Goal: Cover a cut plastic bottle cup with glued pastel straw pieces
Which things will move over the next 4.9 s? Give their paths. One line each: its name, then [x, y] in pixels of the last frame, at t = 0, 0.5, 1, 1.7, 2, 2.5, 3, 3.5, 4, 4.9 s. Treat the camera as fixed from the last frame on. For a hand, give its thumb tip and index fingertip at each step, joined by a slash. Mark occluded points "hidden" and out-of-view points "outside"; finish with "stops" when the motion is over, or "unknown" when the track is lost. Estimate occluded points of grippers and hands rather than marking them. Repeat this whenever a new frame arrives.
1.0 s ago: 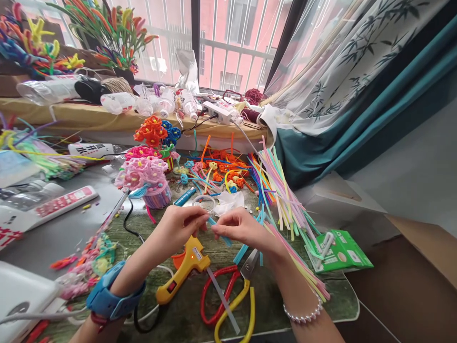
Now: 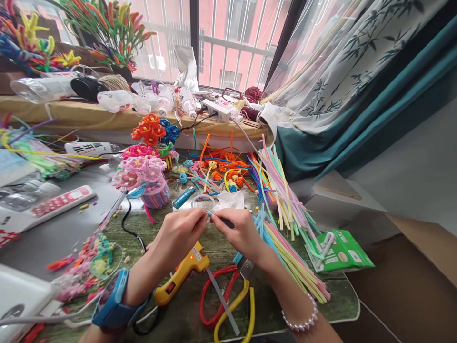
blue straw piece: [210, 215] [209, 216] [210, 220] [210, 220] [214, 243] [214, 218] [218, 209] [212, 207] [209, 205] [208, 207]
left hand: [206, 217]/[205, 226] [210, 215]/[207, 227] [213, 220]/[209, 225] [211, 220]/[207, 226] [211, 222]/[207, 228] [214, 224]/[213, 212] [209, 214]/[207, 210] [205, 210]/[201, 205] [190, 219]/[185, 213] [175, 285]/[176, 254]
right hand: [212, 218]/[207, 226] [211, 219]/[205, 225] [210, 222]/[203, 231] [209, 222]/[209, 240] [209, 233]/[209, 243] [213, 217]/[215, 215] [218, 214]/[219, 208] [222, 211]/[222, 207] [223, 209]/[224, 210] [223, 213]/[220, 213]

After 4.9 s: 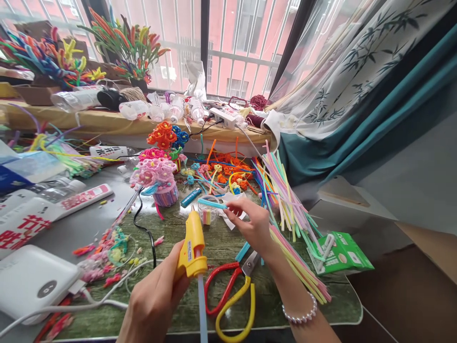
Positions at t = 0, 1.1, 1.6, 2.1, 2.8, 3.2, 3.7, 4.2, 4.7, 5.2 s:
blue straw piece: [213, 204] [207, 209] [207, 208] [208, 208] [208, 207] [210, 207] [212, 206] [219, 200] [229, 197] [239, 196]
yellow hot glue gun: [193, 248] hidden hidden [186, 251] [179, 249] [173, 246] [167, 241] [174, 245] [195, 256] [194, 257]
right hand: [226, 210]/[224, 210] [222, 216]/[220, 216] [223, 216]/[221, 215] [222, 215]/[221, 215] [224, 215]/[223, 214] [224, 214]/[223, 214] [226, 214]/[225, 214] [234, 209]/[233, 209] [242, 205]/[244, 206] [249, 203]/[248, 203]

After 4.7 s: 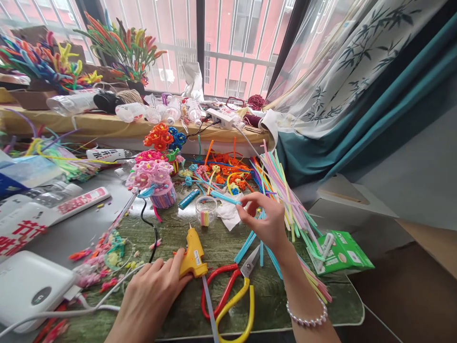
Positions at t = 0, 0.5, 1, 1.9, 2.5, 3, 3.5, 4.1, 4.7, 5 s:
blue straw piece: [226, 198] [236, 196] [224, 209] [220, 207] [219, 204] [219, 200] [217, 199] [214, 204] [214, 211] [213, 225]
clear plastic cup with pastel straws: [206, 211] [205, 207] [204, 197] [207, 196] [210, 197] [210, 196] [209, 196] [210, 203] [204, 207] [206, 222]
left hand: [180, 269]/[179, 254] [196, 211]/[198, 217] [200, 208]/[202, 211] [205, 210]/[206, 209] [207, 211]/[209, 209] [208, 212]/[212, 208] [209, 213]/[211, 208] [209, 227]/[211, 221] [195, 204]/[198, 213] [201, 210]/[200, 217]
right hand: [238, 206]/[240, 207] [246, 203]/[246, 203] [233, 213]/[232, 212] [225, 212]/[223, 217] [219, 211]/[221, 216] [217, 208]/[222, 207] [217, 209]/[220, 205] [216, 215]/[215, 222] [230, 200]/[227, 205] [219, 211]/[217, 202]

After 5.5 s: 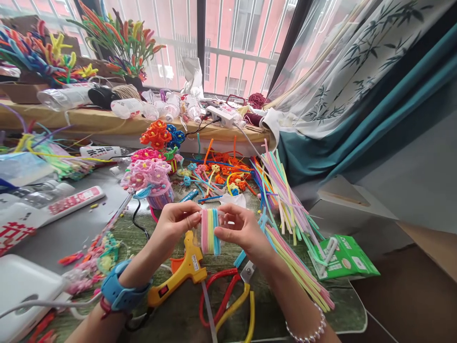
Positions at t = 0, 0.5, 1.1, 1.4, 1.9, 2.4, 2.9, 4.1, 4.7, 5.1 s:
right hand: [211, 234]/[215, 216] [209, 250]/[212, 215] [208, 249]/[213, 222] [207, 247]/[211, 219] [199, 260]/[204, 220] [198, 260]/[202, 221] [203, 257]/[205, 218] [204, 267]/[212, 226] [204, 266]/[209, 224] [206, 259]/[209, 229]

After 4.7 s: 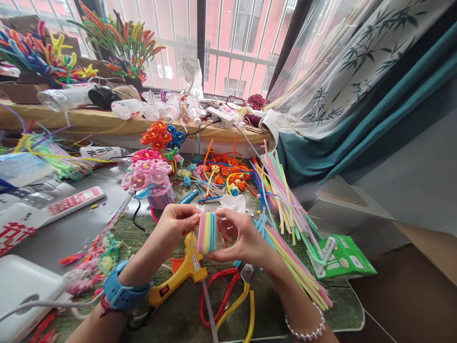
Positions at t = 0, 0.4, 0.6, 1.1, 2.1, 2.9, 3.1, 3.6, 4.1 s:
blue straw piece: [213, 232] [213, 235] [214, 236] [216, 240] [216, 232] [217, 237] [215, 230] [216, 220] hidden
clear plastic cup with pastel straws: [209, 233] [210, 236] [211, 236] [211, 236] [211, 235] [212, 235] [211, 232] [211, 220] [209, 190]
left hand: [206, 219]/[202, 224] [208, 221]/[203, 227] [209, 221]/[205, 226] [211, 224]/[205, 232] [206, 221]/[204, 228] [207, 220]/[205, 230] [206, 218]/[204, 226] [200, 216]/[206, 227] [205, 202]/[207, 209]
right hand: [205, 265]/[210, 224] [207, 259]/[210, 228] [209, 259]/[213, 231] [211, 231]/[222, 233] [211, 247]/[223, 230] [213, 229]/[223, 230] [209, 244]/[221, 228] [210, 223]/[218, 223] [176, 254]/[183, 226]

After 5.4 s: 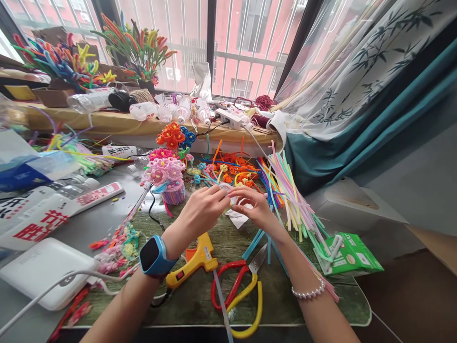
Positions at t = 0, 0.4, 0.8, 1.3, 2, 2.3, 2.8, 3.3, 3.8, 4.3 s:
blue straw piece: hidden hidden hidden hidden [224, 214] [222, 213] [213, 204] [215, 205] [216, 207] [218, 208]
clear plastic cup with pastel straws: [226, 194] [232, 198] [234, 199] [238, 197] [223, 213] [222, 212] [207, 202] [214, 196] [218, 197] [212, 207]
left hand: [220, 201]/[225, 206] [229, 207]/[229, 211] [232, 211]/[229, 217] [236, 212]/[233, 219] [218, 200]/[217, 210] [218, 200]/[215, 208] [199, 196]/[208, 202] [212, 207]/[213, 214] [219, 211]/[219, 214] [198, 205]/[207, 208]
right hand: [231, 207]/[228, 199] [229, 212]/[228, 212] [233, 207]/[231, 214] [232, 207]/[233, 212] [218, 230]/[223, 201] [218, 229]/[221, 197] [279, 196]/[276, 188] [278, 245]/[279, 241] [280, 247]/[283, 253] [282, 241]/[280, 248]

